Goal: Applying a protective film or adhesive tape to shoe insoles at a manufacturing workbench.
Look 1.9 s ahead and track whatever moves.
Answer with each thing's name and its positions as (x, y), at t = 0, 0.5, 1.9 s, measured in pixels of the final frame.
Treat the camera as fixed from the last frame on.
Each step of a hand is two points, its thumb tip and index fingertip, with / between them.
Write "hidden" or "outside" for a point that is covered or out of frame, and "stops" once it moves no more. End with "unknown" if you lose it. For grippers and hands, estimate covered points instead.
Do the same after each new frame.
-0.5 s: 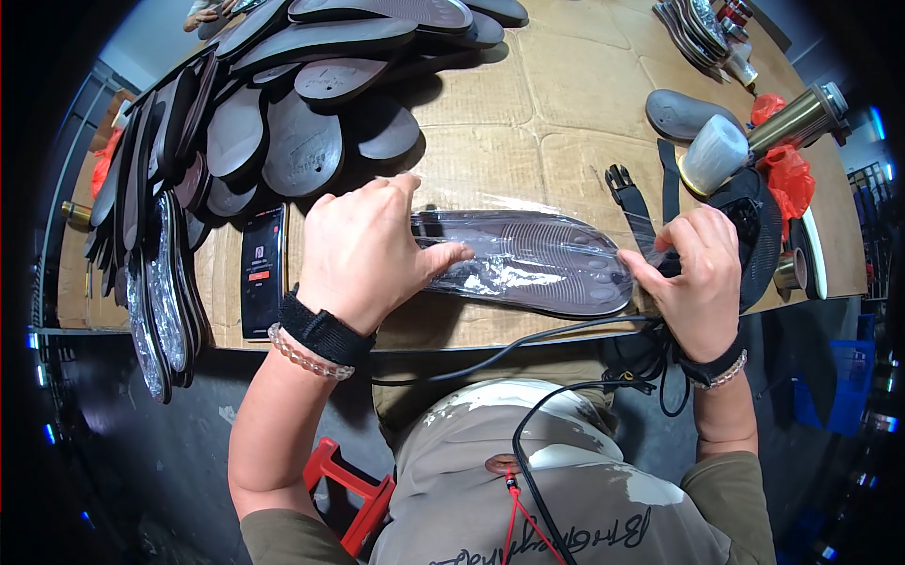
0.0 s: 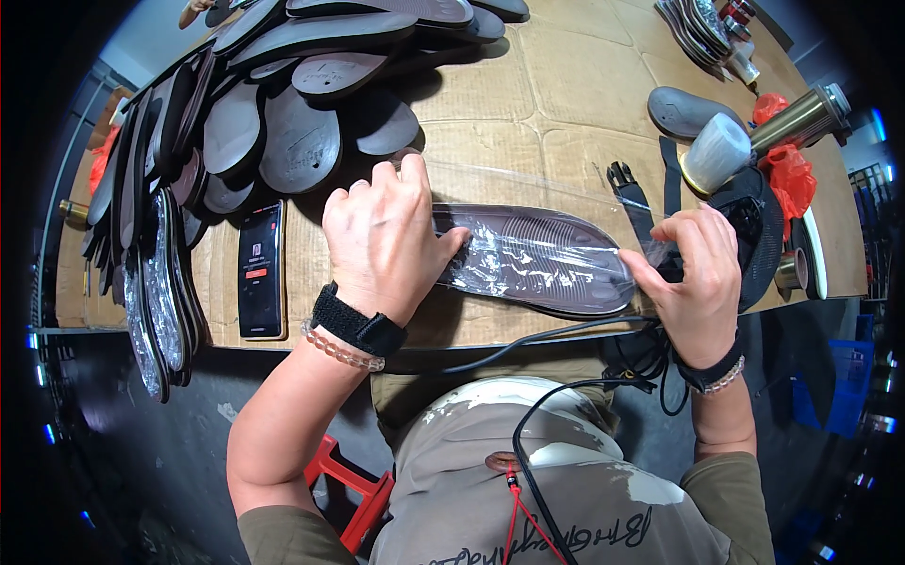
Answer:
clear plastic film: (520, 226) (521, 235) (500, 244)
left hand: (447, 229)/(410, 173) (428, 213)/(407, 180) (565, 301)/(586, 252)
right hand: (633, 254)/(663, 241) (640, 237)/(655, 234) (628, 274)/(626, 263)

